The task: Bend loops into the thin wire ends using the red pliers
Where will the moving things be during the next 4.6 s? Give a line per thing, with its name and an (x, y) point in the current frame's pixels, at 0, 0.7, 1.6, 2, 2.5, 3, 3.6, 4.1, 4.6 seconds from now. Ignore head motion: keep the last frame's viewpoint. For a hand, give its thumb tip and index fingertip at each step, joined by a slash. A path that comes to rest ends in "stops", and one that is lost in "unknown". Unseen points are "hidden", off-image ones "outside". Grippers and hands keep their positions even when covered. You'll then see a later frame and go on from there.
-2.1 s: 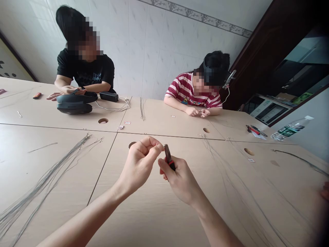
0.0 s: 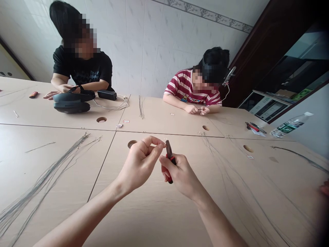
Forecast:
red and black pliers: (170, 157) (168, 157) (168, 156) (168, 156) (171, 155) (169, 155) (167, 155) (188, 154) (186, 157)
thin wire strand: (164, 143) (163, 145) (163, 146) (162, 147) (162, 147) (163, 143) (161, 143) (163, 159) (163, 159)
left hand: (163, 143)/(165, 151) (161, 145)/(161, 151) (159, 146)/(160, 151) (160, 147)/(159, 151) (159, 148)/(159, 151) (165, 148)/(161, 147) (158, 143)/(156, 149) (162, 159)/(158, 161) (163, 159)/(158, 162)
right hand: (158, 156)/(165, 172) (157, 156)/(165, 169) (158, 156)/(165, 167) (158, 156)/(166, 167) (161, 155)/(166, 166) (159, 156)/(166, 169) (157, 158)/(164, 168) (171, 156)/(169, 156) (169, 161)/(168, 166)

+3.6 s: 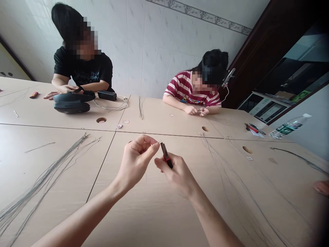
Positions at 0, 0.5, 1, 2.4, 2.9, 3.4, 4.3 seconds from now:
red and black pliers: (167, 156) (187, 155) (185, 158) (183, 160) (196, 150) (189, 163) (192, 166)
thin wire strand: (160, 144) (162, 159) (162, 159) (163, 160) (158, 142) (157, 154) (155, 147)
left hand: (158, 144)/(156, 150) (161, 159)/(157, 161) (162, 160)/(157, 163) (162, 156)/(158, 163) unknown
right hand: (156, 159)/(163, 169) (170, 156)/(168, 157) (168, 161)/(167, 166) (168, 161)/(174, 169) (185, 149)/(187, 156) (179, 160)/(179, 167) (181, 164)/(181, 171)

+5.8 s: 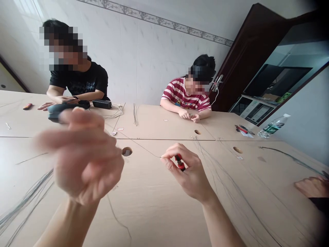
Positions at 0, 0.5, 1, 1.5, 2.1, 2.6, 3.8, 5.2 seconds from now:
red and black pliers: (180, 163) (178, 170) (184, 165) (183, 165) (184, 162) (179, 165) (178, 164) (158, 160)
thin wire strand: (141, 146) (149, 161) (161, 159) (161, 170) (148, 167) (149, 153) (158, 159) (143, 143)
right hand: (168, 160)/(168, 166) (168, 169)/(161, 171) (170, 161)/(166, 164) (168, 161)/(165, 165) (169, 159)/(167, 163) (165, 161)/(163, 166) (162, 159)/(164, 166) (156, 167)/(151, 157)

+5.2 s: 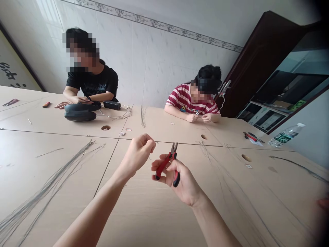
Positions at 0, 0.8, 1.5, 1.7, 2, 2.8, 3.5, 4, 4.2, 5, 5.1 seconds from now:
red and black pliers: (169, 161) (168, 154) (169, 154) (170, 154) (171, 154) (168, 156) (163, 160) (163, 159) (161, 161) (173, 160) (173, 160)
thin wire strand: (155, 143) (162, 144) (163, 144) (163, 144) (163, 144) (162, 153) (154, 155) (153, 155) (152, 158) (158, 161) (158, 161)
left hand: (152, 144)/(150, 149) (158, 148)/(158, 152) (163, 150)/(161, 154) (163, 150)/(161, 154) (163, 151)/(161, 155) (161, 155)/(154, 163) (151, 158)/(144, 167) (151, 159)/(143, 167) (150, 158)/(149, 168) (155, 160)/(153, 167) (155, 159)/(153, 168)
right hand: (166, 168)/(162, 158) (169, 167)/(168, 161) (170, 165)/(171, 163) (170, 165)/(171, 164) (172, 165)/(171, 164) (172, 166)/(171, 165) (167, 168)/(168, 168) (166, 169)/(167, 169) (164, 170)/(163, 169) (162, 162)/(162, 164) (162, 162)/(163, 166)

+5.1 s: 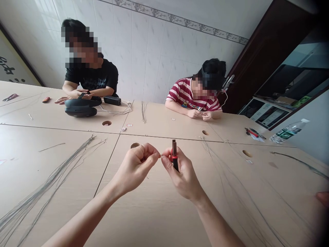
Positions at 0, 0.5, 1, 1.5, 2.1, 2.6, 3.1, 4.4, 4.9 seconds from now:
red and black pliers: (175, 155) (174, 157) (175, 159) (174, 160) (179, 158) (175, 159) (175, 158) (171, 163) (170, 163)
left hand: (157, 154)/(155, 163) (157, 154)/(155, 162) (155, 157)/(158, 158) (159, 158)/(159, 163) (157, 155)/(158, 160) (158, 157)/(159, 161) (158, 156)/(159, 160) (156, 162)/(159, 163) (154, 160)/(158, 164)
right hand: (164, 157)/(164, 161) (163, 158)/(165, 162) (163, 159)/(166, 165) (163, 160)/(166, 166) (166, 159)/(169, 162) (166, 159)/(169, 166) (166, 159)/(166, 162) (169, 163)/(166, 165) (169, 163)/(164, 165)

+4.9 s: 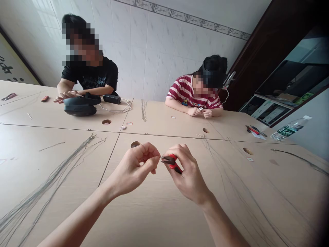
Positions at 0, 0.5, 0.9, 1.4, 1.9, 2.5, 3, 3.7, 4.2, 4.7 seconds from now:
left hand: (155, 159)/(158, 163) (156, 155)/(153, 165) (157, 153)/(155, 164) (155, 157)/(154, 166) (155, 156)/(153, 165) (156, 156)/(154, 166) (157, 158)/(153, 168) (157, 158)/(157, 164) (159, 156)/(159, 164) (152, 157)/(161, 163)
right hand: (169, 161)/(165, 164) (167, 162)/(164, 165) (167, 162)/(167, 165) (163, 159)/(168, 166) (164, 159)/(167, 166) (166, 164)/(166, 167) (167, 167)/(170, 171) (169, 165)/(170, 169) stops

